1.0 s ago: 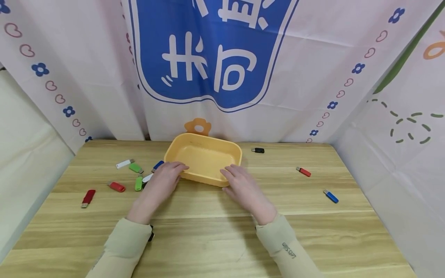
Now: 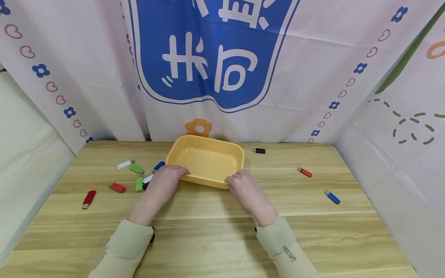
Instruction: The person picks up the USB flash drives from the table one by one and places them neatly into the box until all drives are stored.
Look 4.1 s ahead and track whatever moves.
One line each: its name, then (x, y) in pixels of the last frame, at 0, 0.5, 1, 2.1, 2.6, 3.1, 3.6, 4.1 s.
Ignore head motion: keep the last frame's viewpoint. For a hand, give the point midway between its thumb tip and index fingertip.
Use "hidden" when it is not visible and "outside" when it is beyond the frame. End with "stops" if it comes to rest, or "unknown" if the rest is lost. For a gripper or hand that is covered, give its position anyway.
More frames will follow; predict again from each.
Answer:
yellow plastic box: (205, 161) (210, 164) (215, 168) (220, 173) (222, 175) (222, 177) (222, 177) hidden
left hand: (178, 174) (186, 179) (193, 185) (199, 194) (201, 197) (201, 198) (199, 199) (177, 173)
right hand: (222, 184) (227, 187) (234, 190) (241, 193) (243, 195) stops

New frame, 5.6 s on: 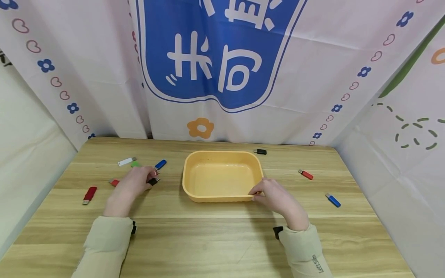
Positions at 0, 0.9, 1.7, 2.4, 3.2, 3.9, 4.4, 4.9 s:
black USB flash drive: (153, 181) (160, 175) (175, 165) (190, 165) (202, 165) (203, 166) (204, 168) (205, 169)
left hand: (148, 182) (157, 175) (170, 165) (184, 166) (196, 166) stops

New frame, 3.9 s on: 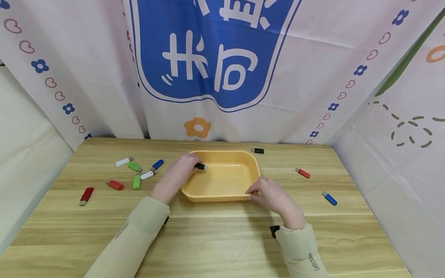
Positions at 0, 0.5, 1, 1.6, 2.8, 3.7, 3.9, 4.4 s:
left hand: (195, 167) (193, 165) (192, 165) (192, 165) (188, 170) (103, 183) (89, 185) (83, 193)

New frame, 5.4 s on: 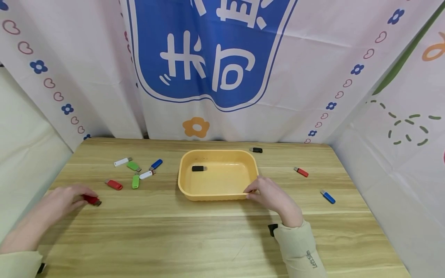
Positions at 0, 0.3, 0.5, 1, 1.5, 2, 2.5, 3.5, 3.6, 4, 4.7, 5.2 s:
dark red USB flash drive: (92, 200) (100, 198) (103, 194) (117, 186) (140, 181) (160, 177) (178, 173) (196, 170) (197, 170) (199, 172) stops
left hand: (88, 199) (93, 199) (97, 195) (110, 186) (132, 181) (151, 177) (169, 173) (189, 170) (190, 170) (191, 172) stops

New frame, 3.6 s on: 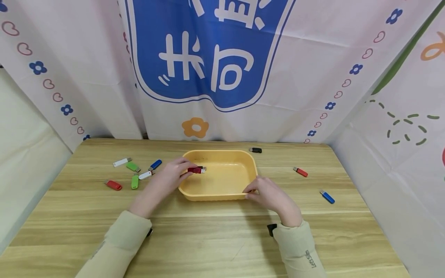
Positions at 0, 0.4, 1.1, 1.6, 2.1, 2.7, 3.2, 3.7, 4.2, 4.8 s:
left hand: (189, 170) (190, 172) (191, 174) (189, 175) (187, 173) (186, 172) (190, 173) (189, 167) (177, 167) (150, 164)

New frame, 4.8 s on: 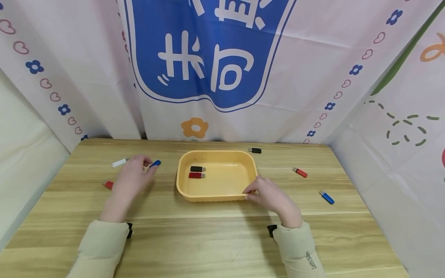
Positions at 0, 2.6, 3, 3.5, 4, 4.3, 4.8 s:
bright red USB flash drive: (109, 185) (112, 180) (112, 169) (131, 152) (144, 152) (155, 154) (175, 159)
left hand: (149, 165) (106, 189) (109, 172) (125, 155) (136, 154) (147, 156) (166, 161)

